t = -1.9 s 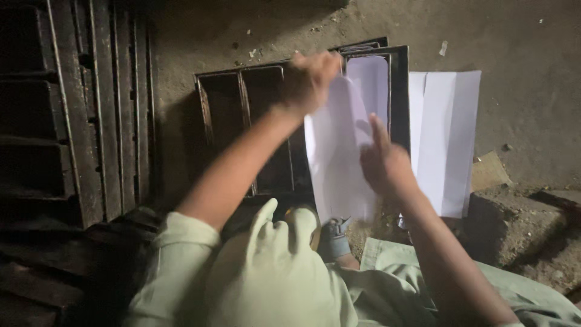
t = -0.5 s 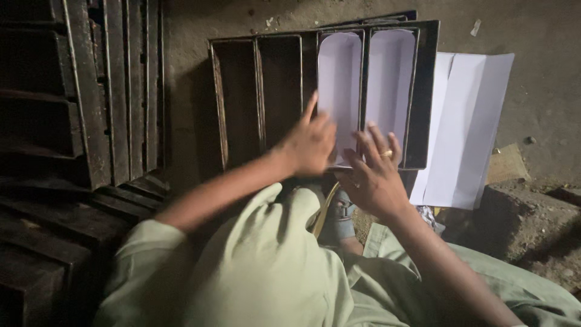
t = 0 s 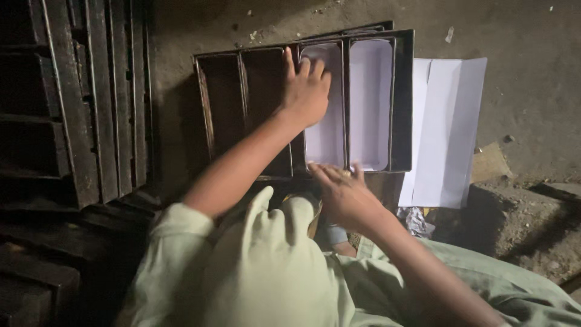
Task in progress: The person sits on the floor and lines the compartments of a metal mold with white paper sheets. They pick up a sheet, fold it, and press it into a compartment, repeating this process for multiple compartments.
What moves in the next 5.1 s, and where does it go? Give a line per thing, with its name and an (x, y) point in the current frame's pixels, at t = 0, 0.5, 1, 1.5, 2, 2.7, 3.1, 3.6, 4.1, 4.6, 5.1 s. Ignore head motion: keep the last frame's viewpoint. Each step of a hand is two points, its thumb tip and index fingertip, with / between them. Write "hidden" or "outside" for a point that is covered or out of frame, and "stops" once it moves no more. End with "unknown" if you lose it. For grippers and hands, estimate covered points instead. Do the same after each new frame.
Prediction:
white paper sheet: (325, 114) (305, 113) stops
white paper sheet: (445, 133) (445, 133) (445, 119) (452, 119) (443, 121) (441, 123) (321, 126) (316, 123) (318, 130) (319, 146) (285, 118)
left hand: (324, 95)/(324, 82) (203, 129)/(193, 110) (211, 133)/(212, 129) (290, 126)/(294, 107) (305, 148)/(311, 135) (328, 154)/(336, 143) (314, 98)/(315, 96) (300, 92)/(304, 89) (291, 72)/(292, 72) (309, 75)/(313, 74) (269, 45)/(271, 29)
right hand: (324, 203)/(306, 170) (448, 209)/(438, 189) (425, 154)/(429, 159) (438, 159)/(438, 152) (432, 161)/(432, 162) (416, 159)/(425, 161) (337, 143)/(343, 120) (344, 89)/(342, 80) (339, 90)/(330, 83) (341, 112)/(341, 80) (319, 197)/(320, 155)

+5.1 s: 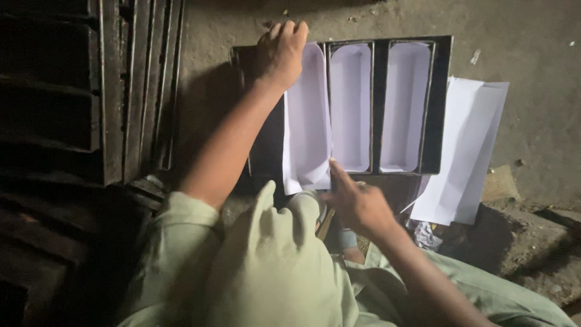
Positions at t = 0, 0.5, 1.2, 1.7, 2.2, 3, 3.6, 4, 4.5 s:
white paper sheet: (307, 118) (306, 110) (309, 117) (309, 119) (308, 109) (310, 132) (313, 130) (310, 110) (308, 118)
left hand: (298, 46)/(302, 30) (300, 154)/(294, 152) (309, 83)/(315, 63) (307, 94)/(306, 77) (298, 66)/(301, 54) (307, 119)/(307, 115) (307, 108)/(312, 101) (307, 68)/(309, 59) (307, 85)/(313, 65)
right hand: (331, 200)/(338, 159) (327, 174)/(324, 168) (307, 188)/(300, 162) (350, 192)/(347, 170) (418, 187)/(448, 177) (336, 80)/(332, 70) (318, 42)/(312, 34) (306, 168)/(304, 154) (299, 192)/(300, 164)

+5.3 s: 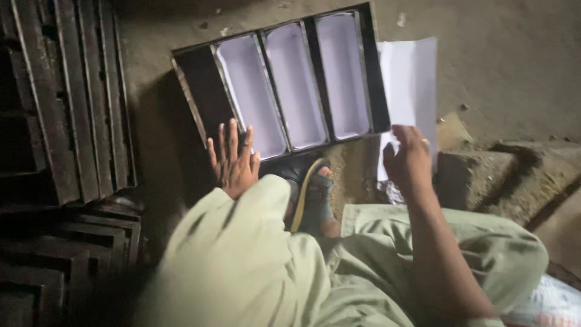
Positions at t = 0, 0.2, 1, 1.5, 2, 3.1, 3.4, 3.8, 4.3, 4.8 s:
white paper sheet: (409, 100) (409, 105) (289, 110) (268, 110) (267, 111) (223, 113) (223, 106) (232, 118) (217, 114) (217, 114)
five-compartment metal mold: hidden hidden outside outside outside outside outside outside outside (87, 83)
left hand: (258, 154)/(249, 123) (257, 148)/(249, 120) (282, 87)/(280, 73) (235, 72)/(237, 66) (246, 58)/(247, 47) (230, 172)/(232, 168) (240, 161)/(230, 162) (226, 88)/(223, 76) (70, 89)/(33, 77) (174, 141)/(165, 150)
right hand: (381, 147)/(387, 132) (380, 143)/(393, 139) (274, 165)/(267, 150) (282, 66)/(274, 62) (281, 62)/(269, 53) (266, 169)/(254, 158) (257, 178)/(249, 156) (257, 184)/(241, 165) (312, 248)/(282, 252) (414, 130)/(415, 115)

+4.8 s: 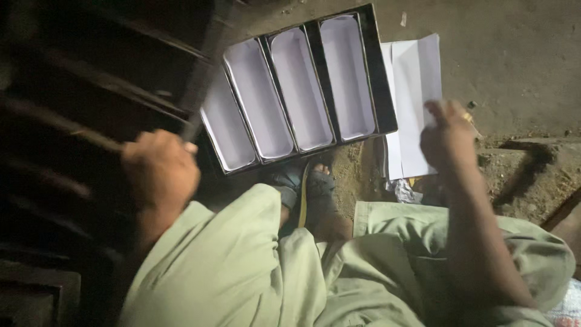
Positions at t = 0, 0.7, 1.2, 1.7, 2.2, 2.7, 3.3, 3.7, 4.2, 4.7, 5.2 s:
five-compartment metal mold: (104, 91) (280, 89) (275, 89) stops
white paper sheet: (413, 104) (413, 104) (383, 102) (361, 132) (351, 154) (357, 89) (355, 81) (351, 74) (355, 89) (354, 75) (354, 75)
white paper sheet: hidden hidden (422, 85) (422, 85) (422, 85) (422, 85) (422, 85) (422, 85) (422, 85) (412, 99) (418, 82)
left hand: (185, 144)/(177, 153) (313, 164)/(298, 156) (372, 84)/(366, 68) (356, 71)/(359, 70) (363, 77)/(377, 70) (330, 21)/(334, 10) (346, 135)/(339, 134) (354, 153)/(332, 149) (342, 72)/(338, 54) (352, 166)/(337, 151) (364, 127)/(366, 100)
right hand: (421, 129)/(421, 113) (401, 138)/(411, 144) (353, 153)/(352, 141) (395, 86)/(387, 91) (385, 108)/(392, 78) (386, 155)/(371, 140) (379, 151)/(371, 145) (362, 171)/(367, 143) (353, 172)/(344, 145) (393, 143)/(396, 143) (405, 119)/(403, 119)

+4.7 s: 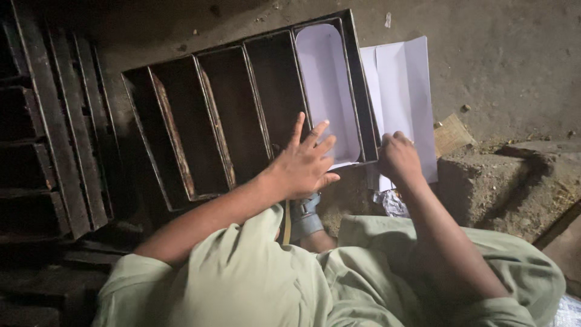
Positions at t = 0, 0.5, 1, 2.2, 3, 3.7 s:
white paper sheet: (400, 104) (400, 96) (308, 143) (290, 124) (281, 106) (281, 103)
left hand: (337, 182)/(322, 165) (346, 144)/(348, 114) (297, 90)/(300, 83) (274, 27)/(275, 15) (300, 173)/(284, 168) (299, 142)/(289, 129)
right hand: (384, 147)/(388, 147) (391, 130)/(389, 129) (336, 93)/(340, 75) (328, 174)/(326, 132) (307, 201)/(311, 171) (402, 117)/(414, 96)

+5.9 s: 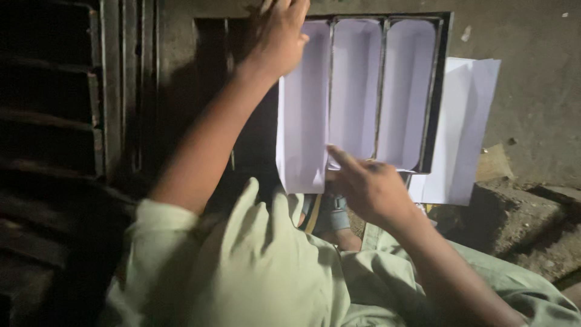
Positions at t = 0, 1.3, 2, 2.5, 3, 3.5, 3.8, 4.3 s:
white paper sheet: (303, 109) (306, 107) (307, 89) stops
white paper sheet: (458, 132) (458, 132) (458, 132) (457, 128) (491, 116) (311, 138) (298, 131) (292, 133)
left hand: (298, 26)/outside (309, 74)/(310, 59) (288, 114)/(282, 90) (303, 123)/(301, 92) (350, 167)/(364, 136) (319, 90)/(322, 86) (311, 74)/(314, 72) (286, 40)/(297, 40)
right hand: (334, 183)/(330, 144) (309, 190)/(292, 158) (441, 149)/(455, 132) (413, 167)/(425, 159) (449, 149)/(457, 153) (361, 108)/(384, 75) (356, 86)/(353, 86) (333, 108)/(340, 71)

